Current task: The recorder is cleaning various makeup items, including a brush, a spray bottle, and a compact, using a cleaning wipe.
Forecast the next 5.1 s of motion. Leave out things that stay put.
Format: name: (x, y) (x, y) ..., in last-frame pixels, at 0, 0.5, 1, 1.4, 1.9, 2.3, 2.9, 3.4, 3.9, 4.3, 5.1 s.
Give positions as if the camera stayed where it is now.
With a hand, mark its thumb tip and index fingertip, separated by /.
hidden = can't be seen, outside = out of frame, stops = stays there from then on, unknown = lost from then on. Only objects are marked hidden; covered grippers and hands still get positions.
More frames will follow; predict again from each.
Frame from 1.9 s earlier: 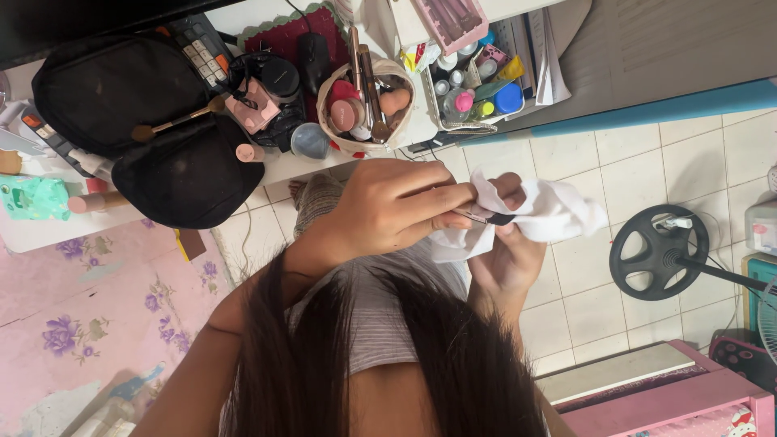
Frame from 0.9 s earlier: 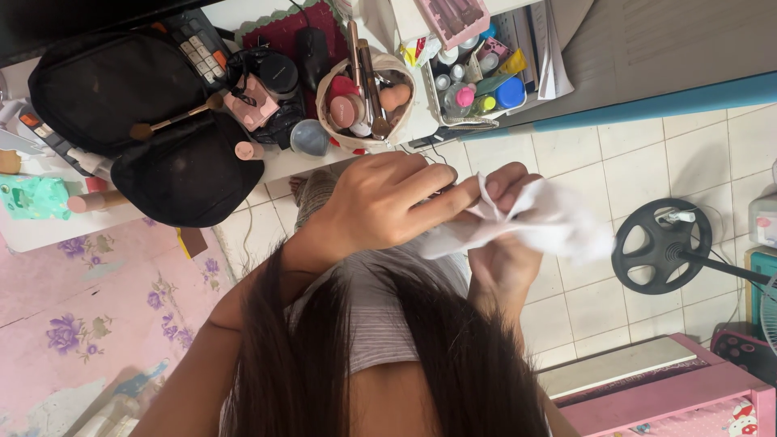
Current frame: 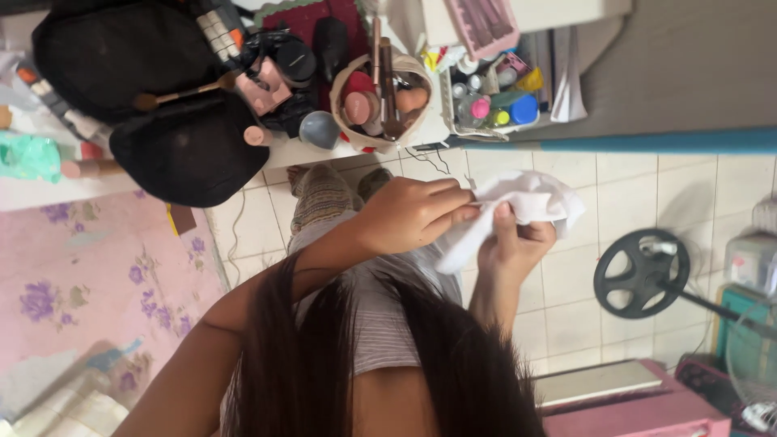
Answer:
white cleaning wipe: (522, 209) (487, 215) (513, 201) (486, 197) (413, 206) (349, 205) (262, 203) (339, 221) (342, 240) (360, 234) (300, 134)
small dark-tipped makeup brush: (476, 204) (464, 208) (437, 191) hidden hidden hidden hidden hidden hidden hidden hidden
gold double-ended makeup brush: (185, 92) (185, 92) (185, 92) (185, 92) (185, 92) (185, 92) (185, 92) (229, 90) (327, 86) hidden hidden
clear spray bottle with pink cap: (257, 137) (257, 137) (257, 137) (257, 137) (257, 137) (257, 137) (257, 137) (257, 137) (257, 137) (257, 137) (279, 130)
left hand: (473, 216)/(469, 207) (459, 219)/(456, 216) (432, 197)/(429, 199) (399, 123)/(420, 113) (266, 207)/(270, 197) (197, 222)/(195, 214) (227, 211)/(237, 174) (242, 84)/(243, 80) (324, 74)/(334, 75) (236, 91)/(234, 84) (307, 144)/(299, 115)
right hand: (504, 207)/(509, 200) (497, 200)/(485, 198) (530, 188)/(525, 180) (494, 196)/(523, 179) (428, 186)/(437, 179) (364, 214)/(372, 208) (289, 229)/(288, 207) (367, 220)/(360, 207) (347, 233)/(364, 210) (362, 240)/(381, 212) (304, 152)/(293, 133)

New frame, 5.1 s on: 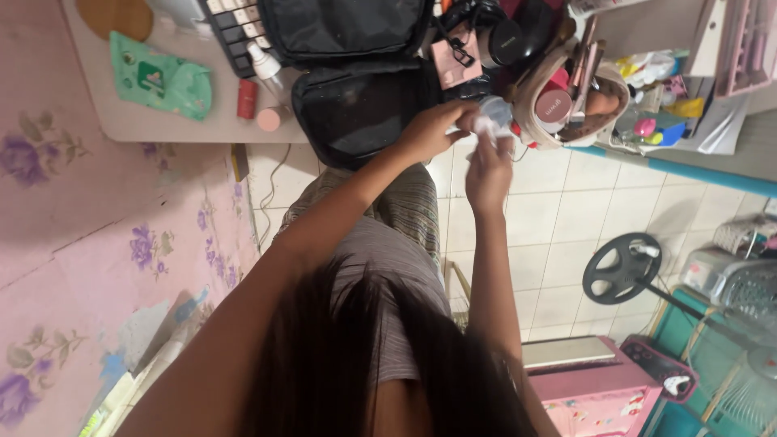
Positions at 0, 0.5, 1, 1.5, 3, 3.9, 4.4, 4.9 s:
white cleaning wipe: (488, 129) (492, 136) (493, 131) (492, 128) (581, 220) (659, 219) (612, 218) (621, 220)
clear spray bottle with pink cap: (466, 120) (477, 124) (474, 123) (475, 125) (639, 262) (618, 312) (612, 309) (628, 316)
left hand: (469, 134)/(477, 104) (467, 133)/(479, 107) (468, 132)/(482, 107) (468, 134)/(478, 110) (591, 254)/(593, 210) (571, 307)/(584, 238) (586, 310)/(621, 309) (592, 334)/(622, 304)
right hand: (483, 148)/(482, 127) (488, 155)/(481, 137) (486, 154)/(477, 134) (487, 153)/(482, 131) (585, 226)/(607, 210) (691, 296)/(721, 238) (592, 279)/(636, 276) (607, 274)/(666, 264)

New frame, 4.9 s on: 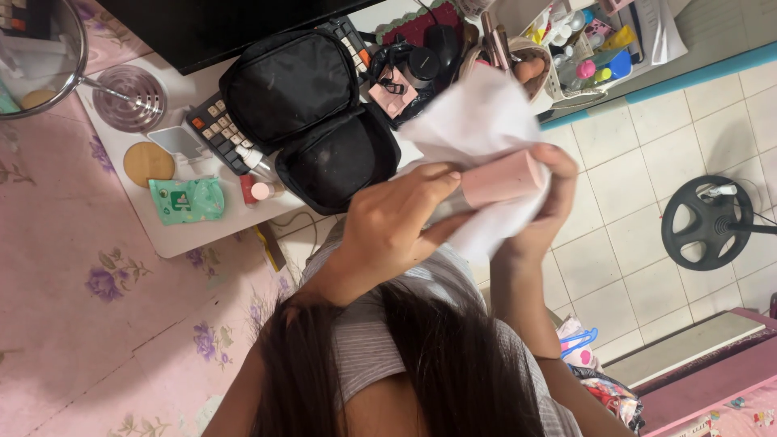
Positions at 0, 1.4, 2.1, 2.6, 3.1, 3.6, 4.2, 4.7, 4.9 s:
white cleaning wipe: (480, 136) (465, 132) (454, 199) (428, 222) (435, 238) (425, 212) (456, 281) (425, 248) (439, 239)
clear spray bottle with pink cap: (471, 188) (448, 156) (459, 153) (455, 159) (447, 172) (420, 128) (445, 173) (414, 127) (394, 107)
left hand: (475, 221)/(453, 178) (432, 160)/(438, 129) (466, 189)/(443, 113) (454, 163)/(463, 111) (440, 201)/(451, 116) (426, 147)/(405, 61) (439, 194)/(464, 112) (399, 143)/(412, 28) (369, 119)/(367, 2)
right hand: (491, 180)/(535, 154) (474, 134)/(490, 92) (456, 170)/(444, 140) (443, 187)/(435, 173) (469, 175)/(438, 161) (425, 204)/(417, 175) (451, 224)/(436, 218) (414, 232)/(412, 208) (447, 227)/(431, 185)

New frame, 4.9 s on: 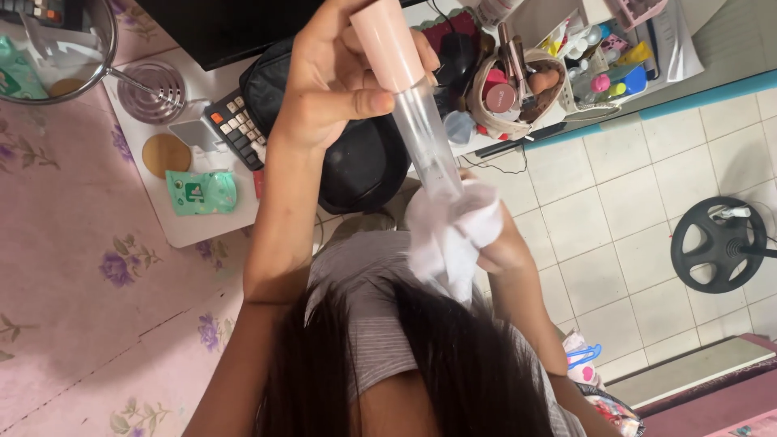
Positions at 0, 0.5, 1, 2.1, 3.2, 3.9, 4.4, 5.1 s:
white cleaning wipe: (449, 233) (453, 220) (457, 218) (482, 252) (444, 189) (444, 201) (476, 195) (510, 139)
clear spray bottle with pink cap: (410, 97) (409, 116) (485, 145) (482, 178) (453, 108) (460, 111) (493, 149) (520, 148)
left hand: (389, 105)/outside (383, 120)/outside (479, 183)/(512, 105) (475, 198)/(513, 124) (456, 117)/(471, 29) (489, 102)/(473, 19) (507, 177)/(525, 100) (488, 193)/(486, 163)
right hand: (458, 220)/(442, 180) (500, 235)/(442, 167) (459, 185)/(445, 133) (468, 209)/(434, 149) (456, 178)/(446, 142) (483, 180)/(476, 114) (489, 181)/(496, 111) (528, 134)/(600, 98)

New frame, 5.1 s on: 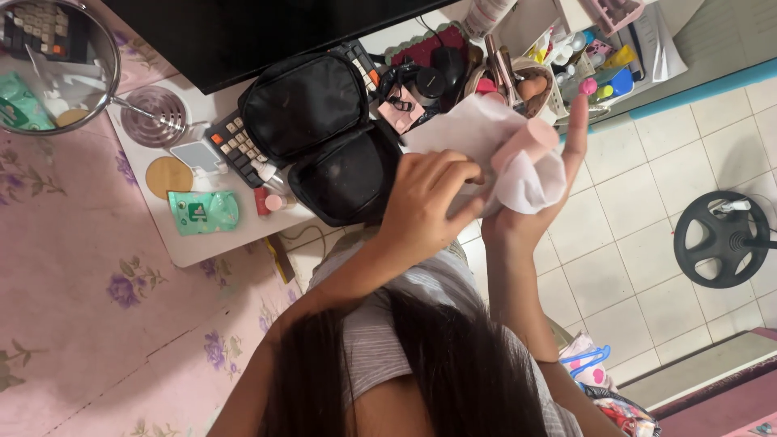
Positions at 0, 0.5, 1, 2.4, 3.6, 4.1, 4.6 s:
white cleaning wipe: (498, 152) (503, 179) (513, 185) (508, 167) (475, 188) (490, 201) (479, 217)
clear spray bottle with pink cap: (507, 160) (485, 176) (487, 174) (472, 181) (445, 213) (464, 228) hidden
left hand: (480, 204)/(476, 176) (471, 210)/(482, 144) (474, 204)/(476, 155) (456, 206)/(476, 164) (416, 205)/(463, 214) (431, 231)/(452, 224) (420, 240)/(456, 221)
right hand: (514, 146)/(582, 111) (486, 185)/(580, 121) (496, 167)/(583, 112) (496, 165)/(550, 96) (493, 186)/(484, 138) (507, 204)/(488, 135) (482, 226)/(473, 163)

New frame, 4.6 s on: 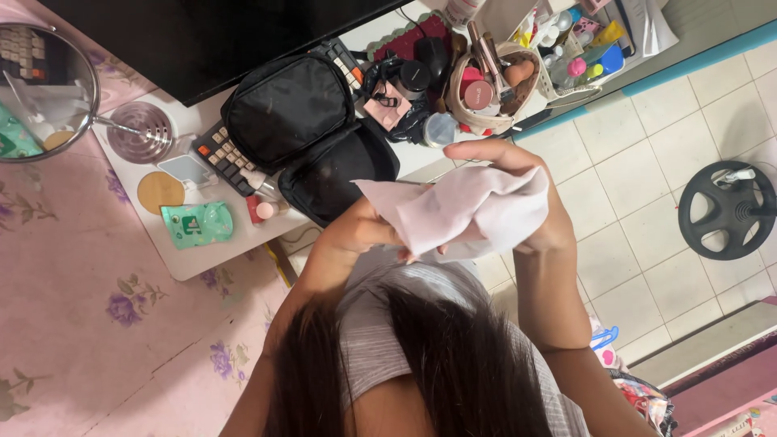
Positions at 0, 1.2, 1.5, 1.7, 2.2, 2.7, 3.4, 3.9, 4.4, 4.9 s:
white cleaning wipe: (467, 209) (461, 210) (465, 199) (462, 220) (492, 175) (483, 177) (481, 213) (520, 213) (532, 216) (555, 167)
clear spray bottle with pink cap: hidden (474, 233) (460, 227) (453, 221) (437, 208) (450, 203) hidden hidden hidden (481, 197)
left hand: (408, 236)/(444, 214) (411, 242)/(447, 214) (407, 236)/(442, 212) (406, 247)/(440, 211) (412, 201)/(454, 207) (460, 220)/(458, 188) (470, 230)/(480, 233) (492, 238)/(504, 219) (498, 238)/(505, 227) (476, 217)/(481, 188)
right hand: (470, 218)/(459, 153) (471, 224)/(443, 170) (472, 230)/(441, 171) (472, 212)/(444, 155) (491, 176)/(498, 117) (481, 174)/(498, 137) (538, 167)/(536, 174) (571, 181)/(571, 174) (591, 158)/(578, 182) (637, 147)/(603, 141)

